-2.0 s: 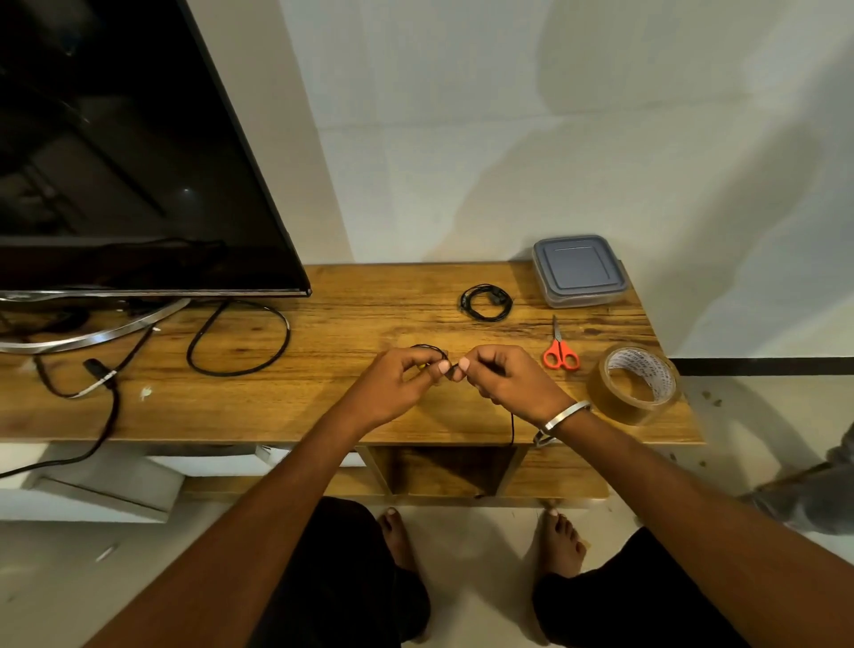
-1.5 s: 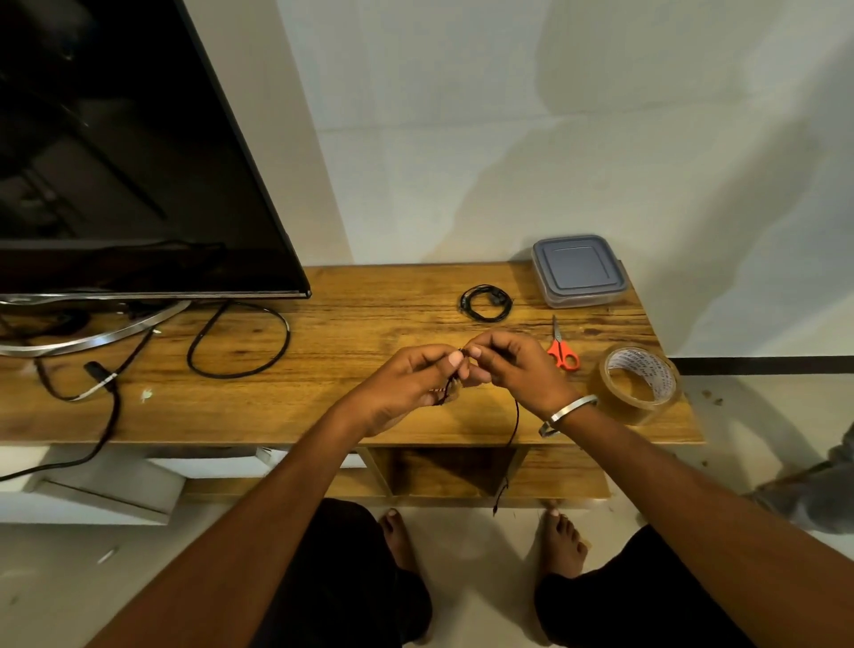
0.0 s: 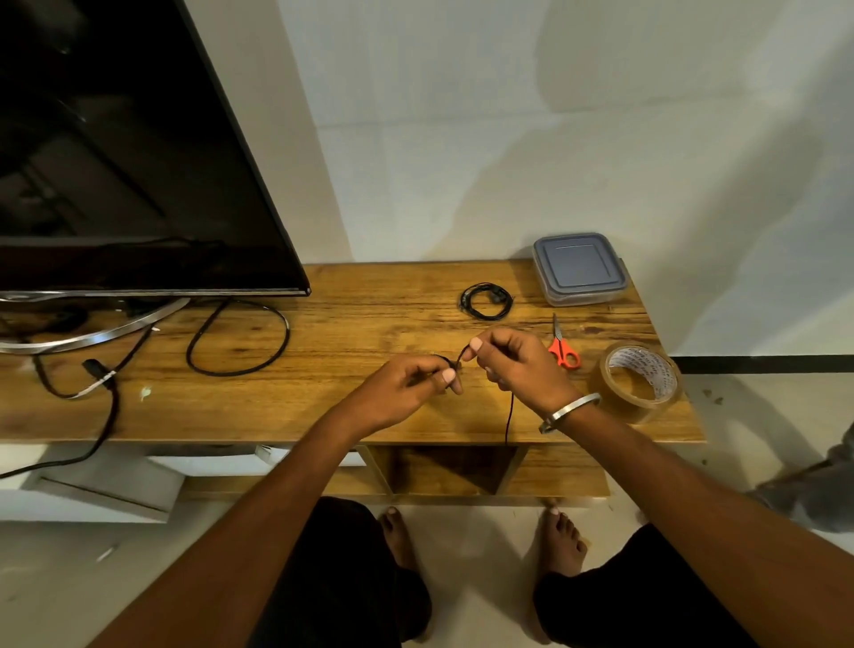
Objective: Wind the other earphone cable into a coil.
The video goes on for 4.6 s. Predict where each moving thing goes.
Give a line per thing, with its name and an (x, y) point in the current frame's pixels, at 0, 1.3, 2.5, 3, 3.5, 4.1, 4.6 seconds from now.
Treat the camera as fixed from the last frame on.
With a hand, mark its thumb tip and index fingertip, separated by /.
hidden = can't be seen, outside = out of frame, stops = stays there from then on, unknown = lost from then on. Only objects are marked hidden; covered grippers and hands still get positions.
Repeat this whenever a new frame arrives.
black earphone cable with yellow earbuds: (455, 367) (435, 353) (442, 392) (437, 391) (444, 386) (440, 385) (442, 376)
left hand: (453, 373)/(463, 391) (453, 361)/(454, 379) (440, 355)/(426, 384) (434, 354)/(421, 380) (435, 353)/(423, 376) (426, 347)/(424, 370) (419, 337)/(429, 363)
right hand: (473, 340)/(465, 357) (450, 378)/(437, 386) (460, 371)/(443, 363) (450, 397)/(430, 368) (455, 386)/(447, 380) (463, 369)/(453, 384) (453, 362)/(448, 362)

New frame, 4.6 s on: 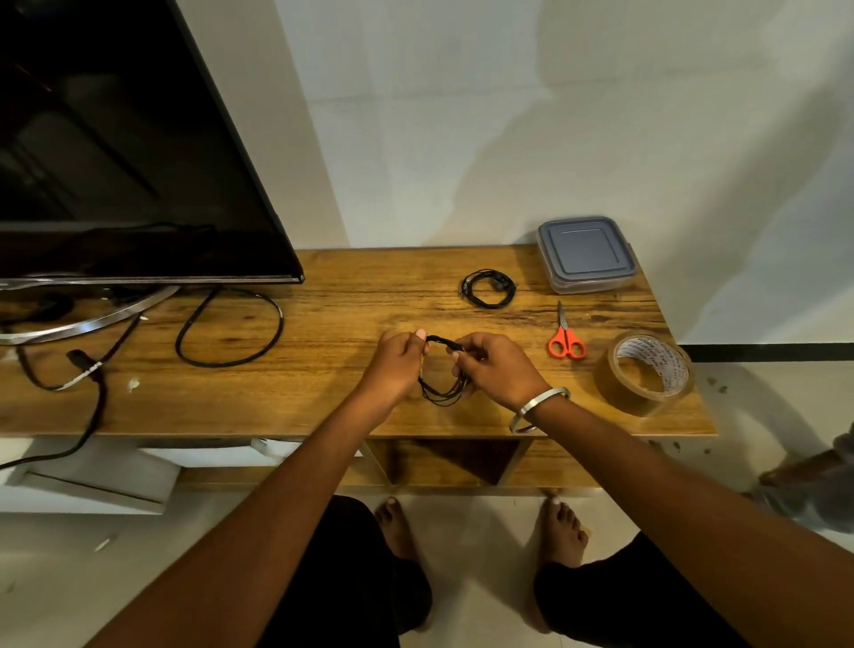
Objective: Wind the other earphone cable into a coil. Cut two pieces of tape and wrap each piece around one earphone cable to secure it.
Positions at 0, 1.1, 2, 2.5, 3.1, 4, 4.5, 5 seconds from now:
black earphone cable with yellow earbuds: (443, 370) (419, 317) (442, 326) stops
roll of brown tape: (645, 373) (645, 373) (645, 373) (628, 360) (620, 342) (540, 372) stops
left hand: (419, 326)/(429, 354) (402, 301)/(404, 298) (442, 304)/(435, 289) (547, 362)/(546, 345) (561, 359)/(558, 339) (522, 340)/(526, 339) (515, 345)/(514, 339) (510, 333)/(511, 339)
right hand: (454, 353)/(449, 352) (433, 311)/(435, 300) (484, 318)/(488, 301) (604, 368)/(629, 347) (623, 364)/(624, 348) (542, 371)/(542, 370) (541, 372)/(534, 359) (534, 369)/(540, 375)

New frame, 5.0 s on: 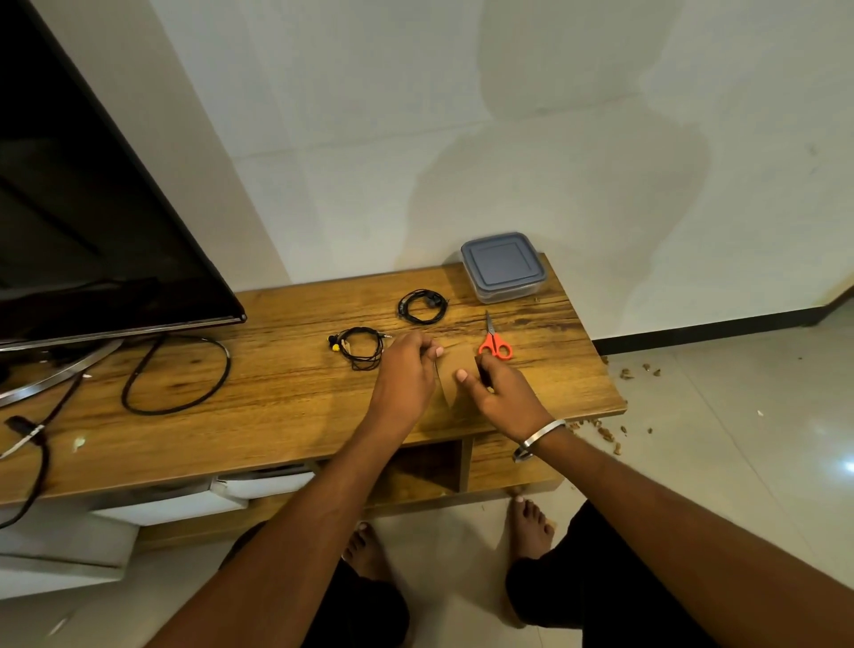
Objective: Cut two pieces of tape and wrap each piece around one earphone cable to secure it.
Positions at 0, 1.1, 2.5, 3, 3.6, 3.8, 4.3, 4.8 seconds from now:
roll of brown tape: (459, 375) (458, 399) (458, 401) (457, 411) (453, 407) stops
left hand: (434, 344)/(436, 349) (460, 357)/(454, 346) (475, 378)/(457, 346) (473, 378)/(475, 359) (469, 374)/(470, 352) (464, 376)/(466, 352) (466, 372)/(468, 345) (466, 370)/(467, 343)
right hand: (456, 372)/(461, 376) (462, 350)/(463, 348) (469, 340)/(467, 343) (458, 342)/(457, 345) (455, 340)/(454, 338) (497, 320)/(495, 321) (495, 349)/(523, 333) (494, 354)/(514, 343)

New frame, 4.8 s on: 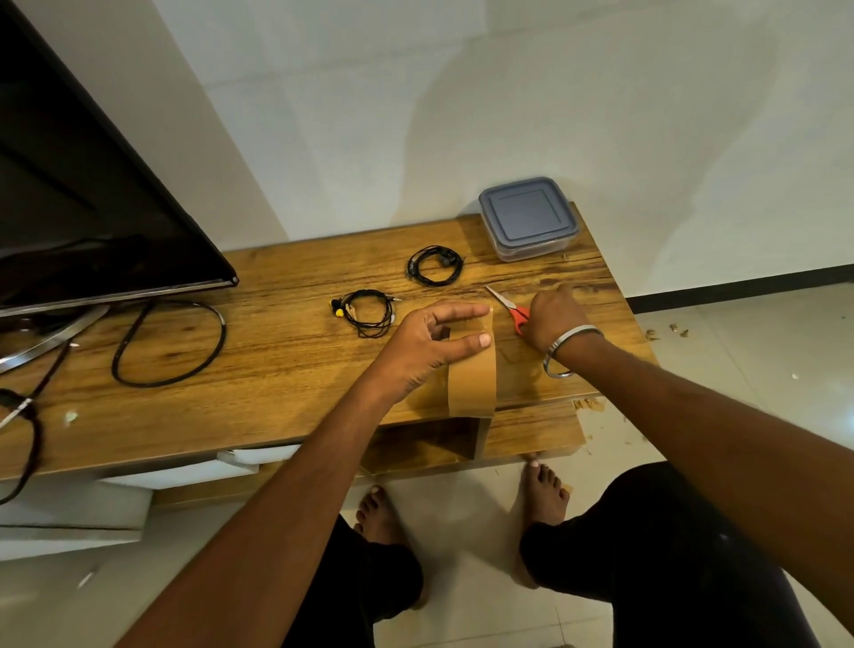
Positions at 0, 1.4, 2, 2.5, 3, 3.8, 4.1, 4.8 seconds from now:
orange-handled scissors: (515, 313) (541, 338) (536, 332) (530, 328) (523, 327) (511, 327) (512, 327) (574, 303)
right hand: (518, 319)/(539, 306) (548, 357)/(557, 357) (547, 350)/(558, 347) (541, 346)/(554, 342) (531, 345)/(552, 338) (521, 342)/(540, 338) (525, 343)/(531, 340) (584, 316)/(586, 298)

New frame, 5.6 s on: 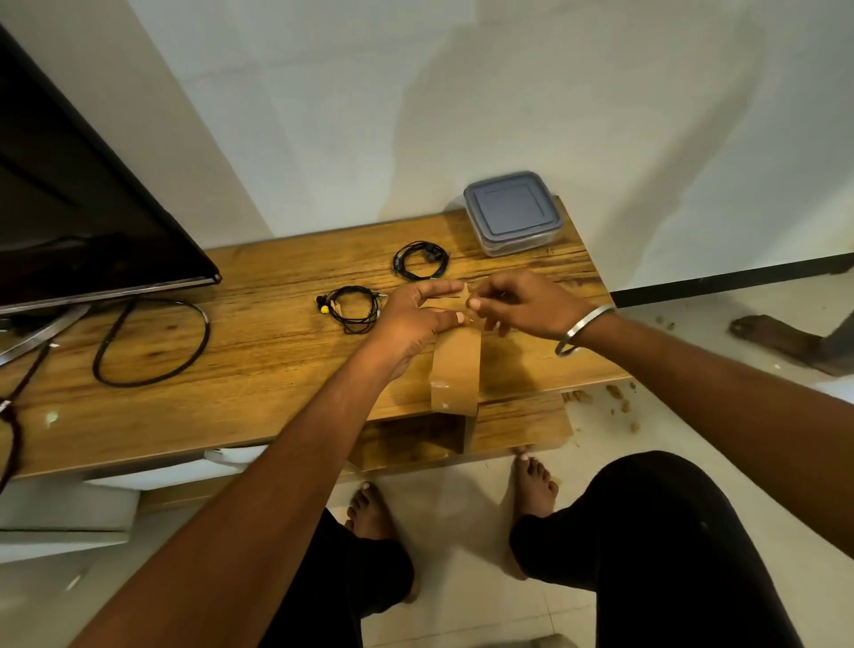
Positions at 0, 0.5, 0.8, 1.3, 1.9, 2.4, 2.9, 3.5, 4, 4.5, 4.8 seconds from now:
roll of brown tape: (455, 371) (471, 355) (509, 352) (528, 339) (516, 336) stops
small strip of brown tape: (455, 291) (447, 277) (459, 291) (468, 291) (464, 294) (475, 295) (480, 291) (423, 283) (389, 292) (403, 288) (405, 291)
left hand: (467, 318)/(463, 285) (461, 303)/(452, 263) (472, 312)/(459, 281) (481, 307)/(469, 277) (479, 305)/(466, 285) (470, 305)/(470, 281) (469, 318)/(460, 281) (417, 307)/(399, 249) (391, 324)/(374, 257) (347, 322)/(350, 298) (379, 320)/(363, 305)
right hand: (472, 304)/(470, 303) (479, 335)/(470, 323) (511, 316)/(507, 304) (531, 304)/(529, 293) (494, 309)/(472, 302) (518, 320)/(484, 292) (524, 316)/(498, 279) (440, 268)/(439, 259) (403, 284)/(406, 280) (414, 282)/(415, 280) (418, 284)/(419, 283)

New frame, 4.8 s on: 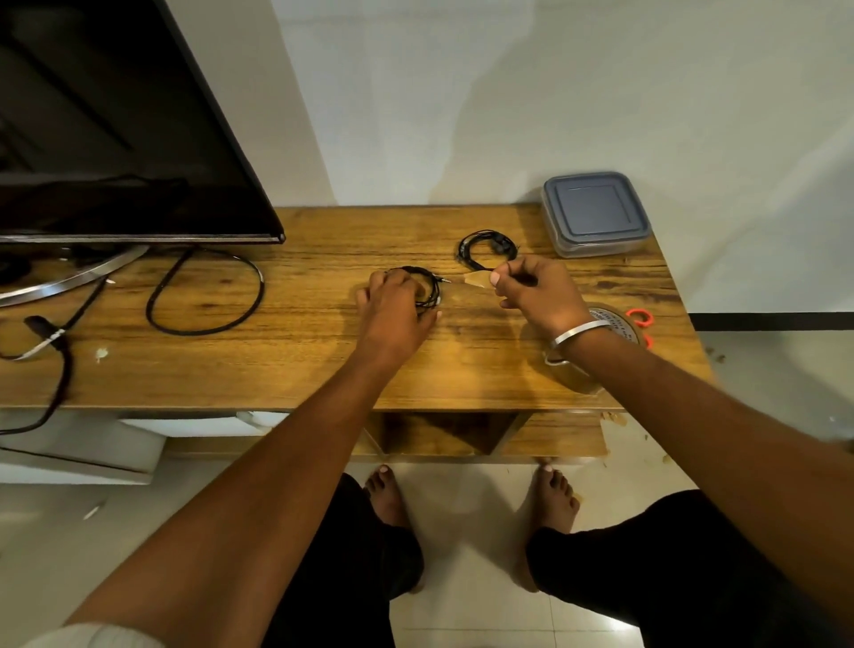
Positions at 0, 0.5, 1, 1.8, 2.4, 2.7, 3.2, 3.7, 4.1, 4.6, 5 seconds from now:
black earphone cable with yellow earbuds: (419, 287) (407, 278) (427, 265) (449, 290) (453, 296) (455, 297) (458, 301) stops
small strip of brown tape: (476, 279) (473, 289) (460, 291) (457, 295) (459, 298) (459, 299) (460, 303) (458, 306) stops
left hand: (440, 305)/(423, 288) (409, 298)/(418, 283) (435, 266)/(450, 277) (449, 282)/(471, 282) (459, 309)/(472, 289) (460, 296)/(476, 290) (459, 312)/(475, 291) (457, 316)/(472, 289) (454, 312)/(468, 284) (458, 317)/(471, 286) (456, 313)/(461, 291)
right hand: (492, 274)/(492, 273) (488, 284)/(487, 283) (474, 289)/(473, 291) (468, 286)/(465, 288) (467, 291)/(470, 294) (465, 293)/(471, 295) (470, 307)/(474, 301) (465, 302)/(491, 291) (462, 301)/(460, 301) (458, 307)/(456, 310) (455, 309)/(460, 303)

